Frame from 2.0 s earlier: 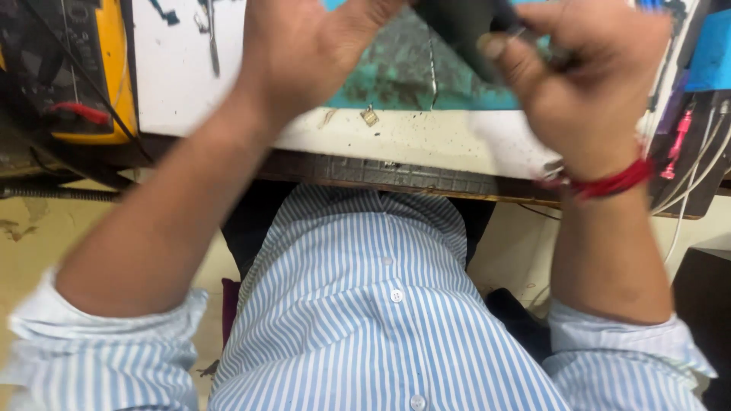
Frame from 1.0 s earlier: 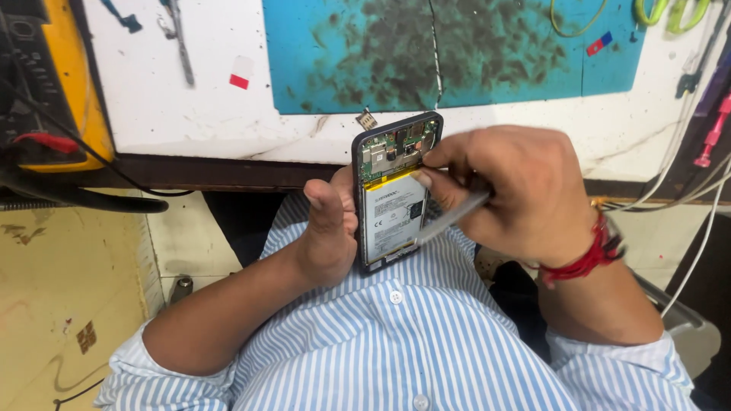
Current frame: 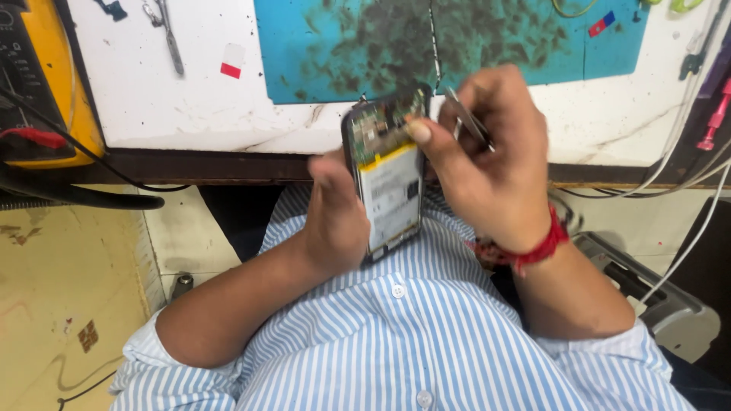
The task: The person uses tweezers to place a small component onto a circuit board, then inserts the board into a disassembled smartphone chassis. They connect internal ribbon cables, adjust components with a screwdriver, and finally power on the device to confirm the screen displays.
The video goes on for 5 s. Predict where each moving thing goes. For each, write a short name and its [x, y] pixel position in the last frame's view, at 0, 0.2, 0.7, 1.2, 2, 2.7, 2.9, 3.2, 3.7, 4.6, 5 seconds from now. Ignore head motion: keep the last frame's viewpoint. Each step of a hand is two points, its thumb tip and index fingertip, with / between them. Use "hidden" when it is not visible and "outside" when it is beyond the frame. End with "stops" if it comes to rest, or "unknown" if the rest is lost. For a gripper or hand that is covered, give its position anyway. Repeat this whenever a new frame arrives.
opened smartphone: [388, 177] [380, 142] [359, 81] [432, 128] [436, 140] [435, 120] [423, 113] [420, 95] [431, 16] [443, 1] outside
metal tweezers: [471, 120] [566, 79] [415, 240] [483, 211] [484, 217] [469, 199] [460, 199] [458, 189] [469, 127] [475, 113] [466, 105]
left hand: [310, 171]/[426, 140] [253, 119]/[397, 69] [246, 93]/[358, 21] [382, 133]/[362, 59] [376, 139]/[418, 120] [375, 123]/[391, 120] [376, 119]/[385, 109] [371, 108]/[382, 94] [401, 21]/[389, 8] [408, 18]/outside [387, 21]/[375, 2]
right hand: [423, 123]/[461, 121] [473, 91]/[493, 90] [418, 198]/[429, 160] [477, 147]/[484, 125] [471, 153]/[479, 129] [460, 126]/[468, 106] [450, 125]/[461, 112] [463, 113]/[455, 93] [506, 41]/[494, 13] [518, 35]/[504, 0] [490, 33]/outside

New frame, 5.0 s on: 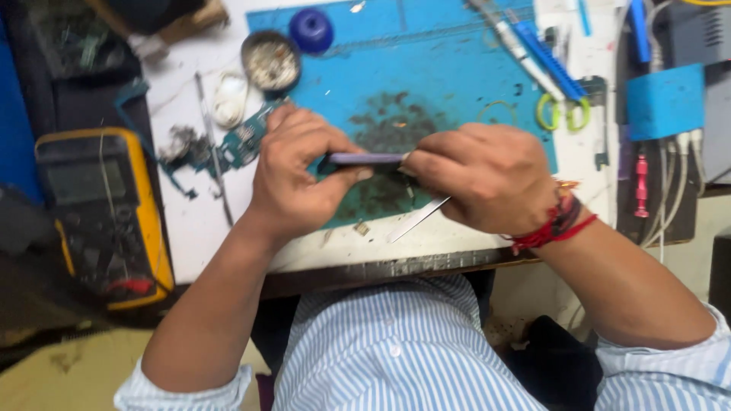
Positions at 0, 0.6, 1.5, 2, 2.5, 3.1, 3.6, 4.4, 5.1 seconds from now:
metal tweezers: [423, 218] [415, 210] [416, 205] [416, 205] [417, 207] [415, 206] [414, 208] [436, 189] [464, 172]
left hand: [362, 173]/[352, 166] [356, 164]/[344, 165] [350, 161]/[344, 160] [350, 163]/[345, 159] [351, 164]/[343, 163] [350, 163]/[344, 162] [349, 162]/[343, 164] [347, 165]/[341, 159] [343, 162]/[334, 152]
right hand: [428, 172]/[411, 159] [412, 161]/[399, 156] [416, 156]/[402, 157] [416, 158]/[401, 157] [418, 160]/[402, 157] [420, 160]/[401, 158] [422, 161]/[400, 158] [429, 153]/[417, 138] [434, 164]/[435, 144]

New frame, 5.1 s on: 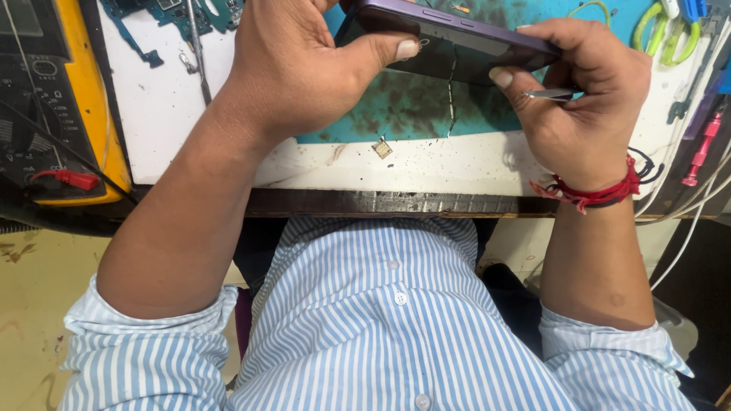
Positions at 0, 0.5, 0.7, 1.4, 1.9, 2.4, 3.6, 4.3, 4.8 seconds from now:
opened smartphone: [451, 40] [422, 82] [420, 87] [405, 86] stops
metal tweezers: [551, 95] [489, 162] [473, 171] [402, 144] [405, 149] [410, 148] [405, 157] [400, 152] [394, 147]
left hand: [402, 47]/[392, 27] [362, 97]/[385, 49] [359, 133]/[368, 86] [376, 142]/[357, 115] [354, 107]/[343, 109] [362, 104]/[347, 114] [375, 124]/[356, 87] [394, 134]/[346, 72] [397, 144]/[347, 83]
right hand: [509, 75]/[525, 45] [477, 120]/[491, 97] [454, 135]/[474, 109] [402, 118]/[362, 38] [394, 128]/[364, 43] [376, 129]/[364, 40] [383, 108]/[357, 43] [385, 110]/[355, 45] [381, 120]/[358, 51]

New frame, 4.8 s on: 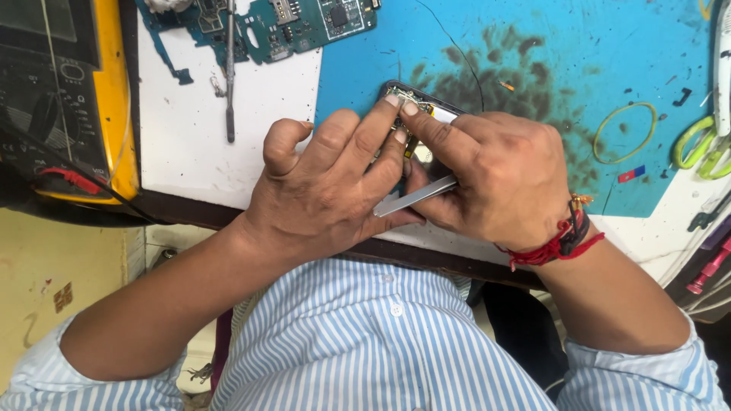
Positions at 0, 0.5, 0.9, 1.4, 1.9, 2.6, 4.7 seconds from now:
metal tweezers: [418, 195] [424, 195] [469, 23] [491, 51] stops
red precision screwdriver: [710, 265] [710, 265] [710, 265] [710, 265] outside [707, 181] hidden
left hand: [428, 211]/[389, 139] [425, 219]/[393, 136] [416, 221]/[386, 137] [419, 216]/[398, 137] [416, 211]/[393, 137] [408, 220]/[385, 155] [433, 207]/[403, 149]
right hand: [415, 180]/[407, 113] [421, 168]/[421, 112] [508, 69]/[519, 45] [515, 182]/[536, 168] [705, 229]/[721, 225] [713, 200]/outside unknown

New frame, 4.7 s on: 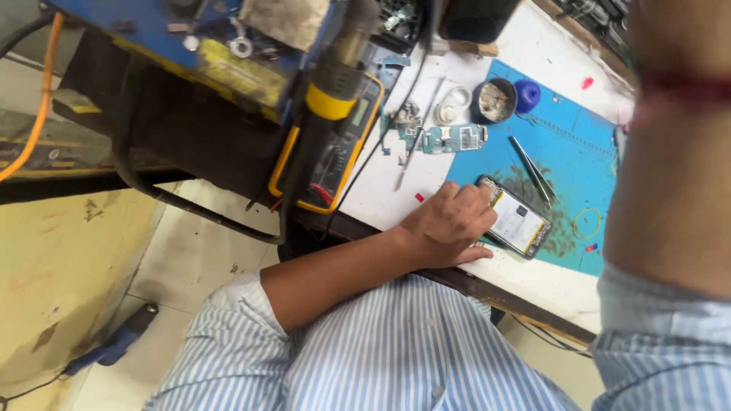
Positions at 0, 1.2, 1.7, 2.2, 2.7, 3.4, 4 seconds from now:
red precision screwdriver: hidden [648, 219] [638, 214] [624, 204] [525, 182] [565, 170] [558, 176]
left hand: [486, 256]/[478, 214] [476, 243]/[465, 201] stops
right hand: outside [621, 208]/[633, 200] [608, 201]/[637, 201] [599, 192]/[624, 190] [521, 186]/[539, 182] [545, 173]/[613, 171] [544, 177]/[604, 174]

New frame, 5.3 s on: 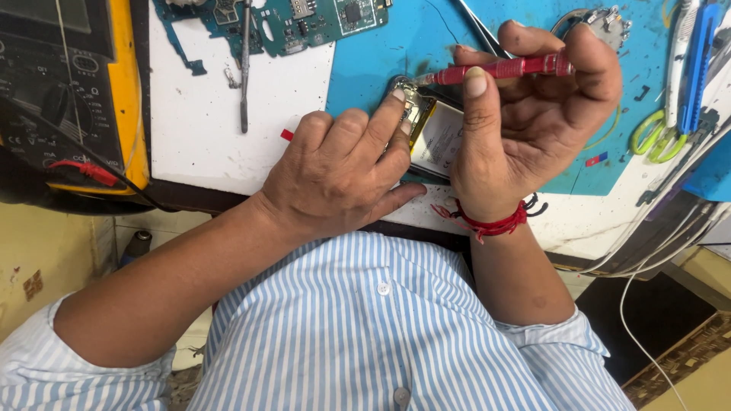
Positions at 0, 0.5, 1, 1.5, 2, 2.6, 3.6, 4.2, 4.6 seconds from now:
red precision screwdriver: [497, 71] [490, 83] [484, 89] [472, 96] [445, 110] [435, 88] [421, 96] [551, 87] [433, 156]
left hand: [421, 188]/[389, 131] [422, 189]/[388, 129] [423, 187]/[385, 132] [423, 188]/[389, 124] [425, 184]/[390, 121] [421, 188]/[383, 134] [422, 185]/[376, 134] [410, 181]/[390, 127] [407, 183]/[392, 124]
right hand: [477, 75]/[572, 50] [469, 88]/[562, 66] [467, 97]/[557, 80] [461, 106]/[539, 97] [424, 100]/[457, 85] [418, 98]/[423, 62] [439, 101]/[465, 83] [535, 117]/[533, 93] [440, 162]/[426, 103]

